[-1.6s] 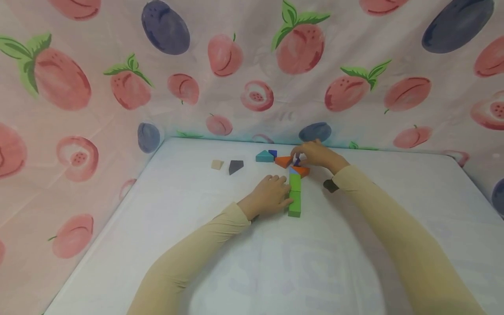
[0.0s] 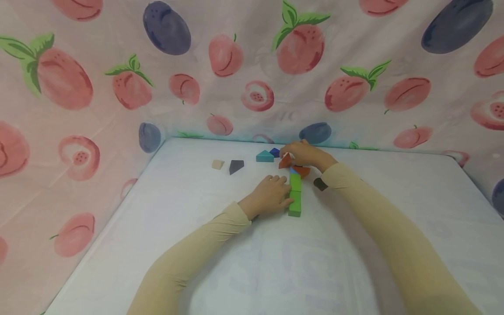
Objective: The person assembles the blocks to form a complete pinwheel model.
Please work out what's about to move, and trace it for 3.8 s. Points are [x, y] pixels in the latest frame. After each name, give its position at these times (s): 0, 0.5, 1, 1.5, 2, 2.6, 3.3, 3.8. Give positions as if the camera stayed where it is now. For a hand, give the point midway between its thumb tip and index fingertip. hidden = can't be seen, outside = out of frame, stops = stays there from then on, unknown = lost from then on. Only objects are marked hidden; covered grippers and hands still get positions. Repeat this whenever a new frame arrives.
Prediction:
right hand: [286, 161] [286, 161] [287, 160] [302, 163] [297, 164] [303, 164] [303, 163] [296, 162]

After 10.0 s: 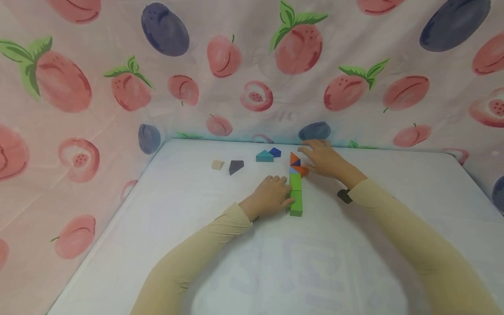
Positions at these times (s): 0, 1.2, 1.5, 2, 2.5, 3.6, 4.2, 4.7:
dark blue block: [276, 152] [276, 152] [276, 152] [276, 152] [277, 153] [286, 163] stops
left hand: [292, 196] [285, 185] [277, 178] [272, 152] [278, 150] [288, 160] [284, 158] [267, 157]
right hand: [302, 159] [299, 197] stops

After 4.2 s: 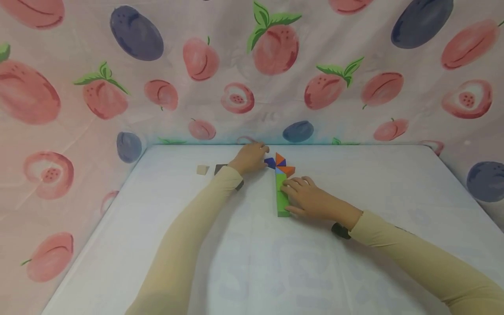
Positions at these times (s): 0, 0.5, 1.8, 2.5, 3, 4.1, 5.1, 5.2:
teal triangular block: hidden [252, 159] [260, 166] [266, 166] stops
left hand: [269, 159] [252, 158] [257, 165] [263, 165] [265, 164] [266, 162] [271, 163] [271, 163]

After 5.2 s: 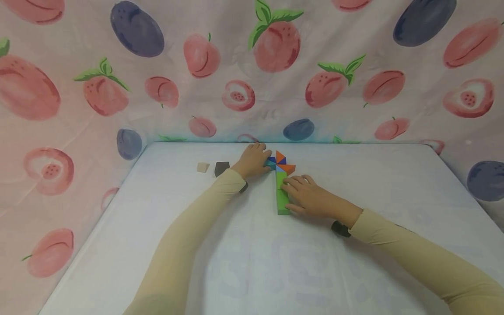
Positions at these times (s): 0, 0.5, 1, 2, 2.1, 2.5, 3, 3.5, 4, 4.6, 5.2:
left hand: [271, 161] [274, 160] [267, 162] [268, 159] [268, 159] [269, 159] [275, 160] [267, 160] [266, 160] [227, 156] [207, 160]

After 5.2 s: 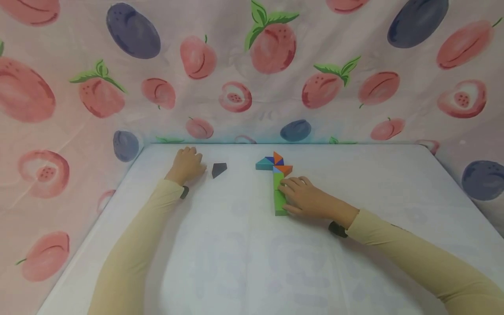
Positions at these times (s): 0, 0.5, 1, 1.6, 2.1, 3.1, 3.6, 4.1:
beige wooden block: hidden [202, 169] [203, 170] [207, 176] [222, 181] [260, 174] [266, 172] [268, 172]
left hand: [204, 162] [202, 165] [203, 164] [206, 175] [222, 179] [261, 170] [267, 166] [270, 167]

